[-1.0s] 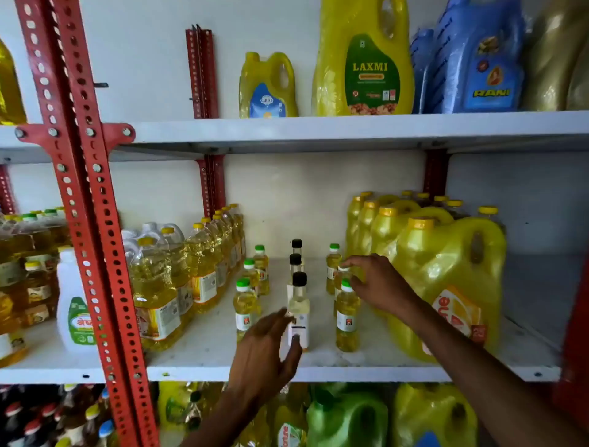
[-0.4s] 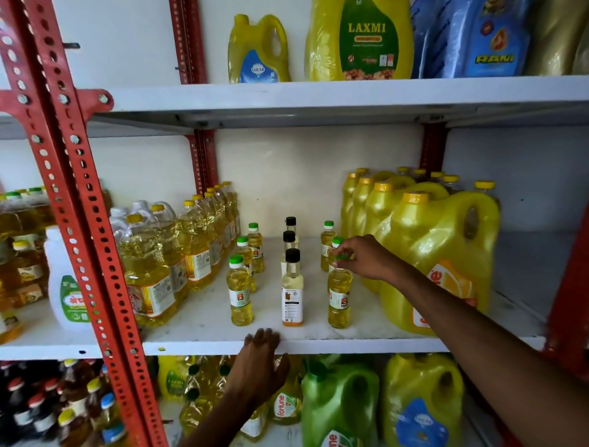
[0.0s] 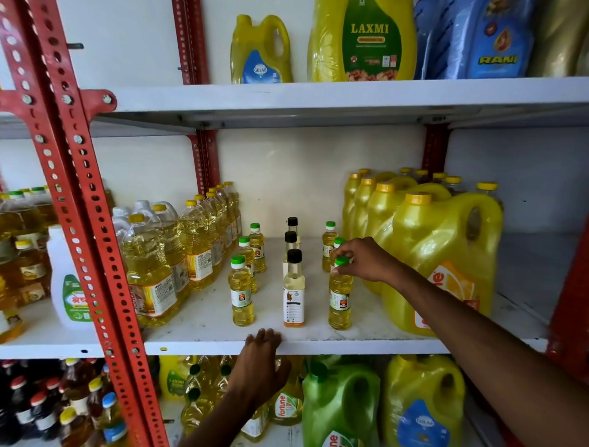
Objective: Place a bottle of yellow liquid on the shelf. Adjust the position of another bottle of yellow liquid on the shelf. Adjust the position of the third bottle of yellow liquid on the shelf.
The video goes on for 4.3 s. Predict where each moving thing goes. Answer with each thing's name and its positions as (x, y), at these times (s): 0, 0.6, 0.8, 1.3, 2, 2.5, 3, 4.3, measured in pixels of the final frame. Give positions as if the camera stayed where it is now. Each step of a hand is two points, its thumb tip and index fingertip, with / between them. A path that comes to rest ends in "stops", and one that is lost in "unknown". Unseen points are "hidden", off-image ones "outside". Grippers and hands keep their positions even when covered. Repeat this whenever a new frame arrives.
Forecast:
black-capped square bottle with white label: (294, 292) (294, 292) (294, 292) (294, 292) (289, 295) (290, 295) (290, 303) (288, 306)
left hand: (291, 357)/(283, 328) (289, 359)/(282, 328) (289, 358)/(281, 327) (272, 364)/(269, 329) (271, 364)/(267, 325) (271, 366)/(266, 325) (271, 368)/(267, 326) (222, 361)/(220, 322)
right hand: (334, 274)/(334, 259) (342, 279)/(337, 266) (342, 280)/(338, 266) (318, 272)/(320, 246) (276, 263)/(284, 255) (279, 269)/(283, 256) (278, 274)/(283, 263) (228, 268)/(231, 259)

